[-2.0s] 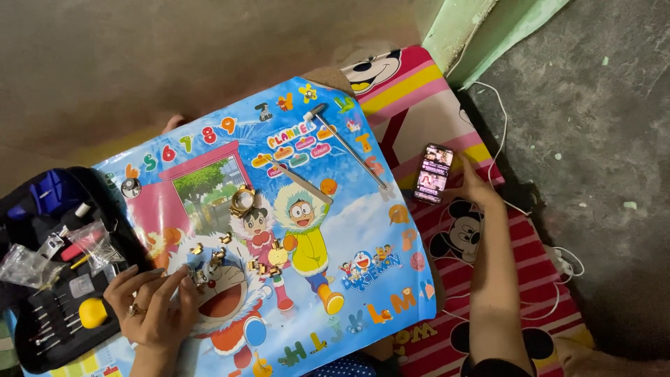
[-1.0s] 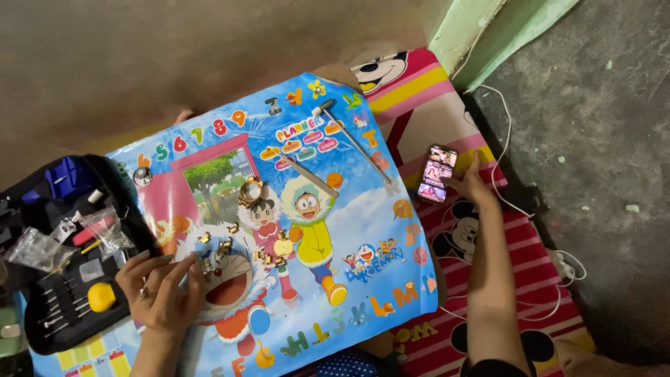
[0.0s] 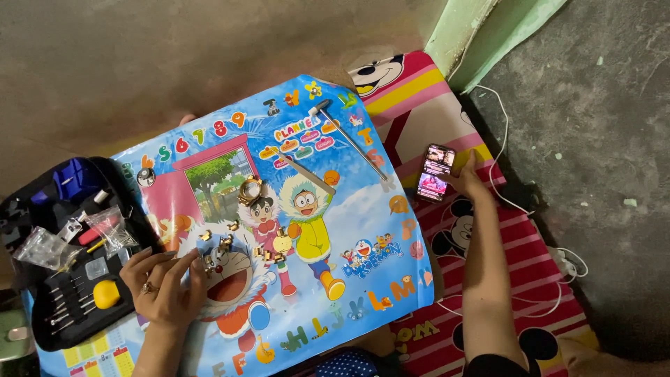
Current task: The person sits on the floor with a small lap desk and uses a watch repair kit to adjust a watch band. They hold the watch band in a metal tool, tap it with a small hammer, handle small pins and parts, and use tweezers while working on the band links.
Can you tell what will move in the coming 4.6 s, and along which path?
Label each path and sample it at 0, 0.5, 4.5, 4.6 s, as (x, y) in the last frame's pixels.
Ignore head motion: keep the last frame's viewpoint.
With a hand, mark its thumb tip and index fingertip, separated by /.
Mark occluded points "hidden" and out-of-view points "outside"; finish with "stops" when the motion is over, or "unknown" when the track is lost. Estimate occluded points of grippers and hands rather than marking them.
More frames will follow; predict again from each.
left hand: (192, 257)/(194, 254) (193, 257)/(194, 255) (171, 270)/(174, 265) (171, 270)/(174, 265)

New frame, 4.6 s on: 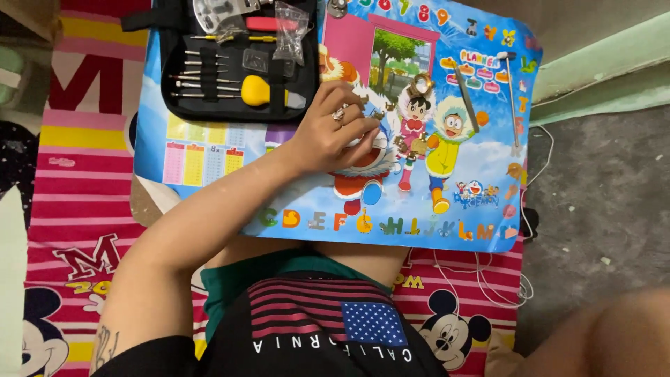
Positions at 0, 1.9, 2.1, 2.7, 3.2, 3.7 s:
left hand: (376, 126)/(376, 123) (398, 145)/(392, 139) (400, 130)/(397, 130) (400, 133)/(397, 128) (390, 141)/(387, 139) (391, 135)/(395, 128)

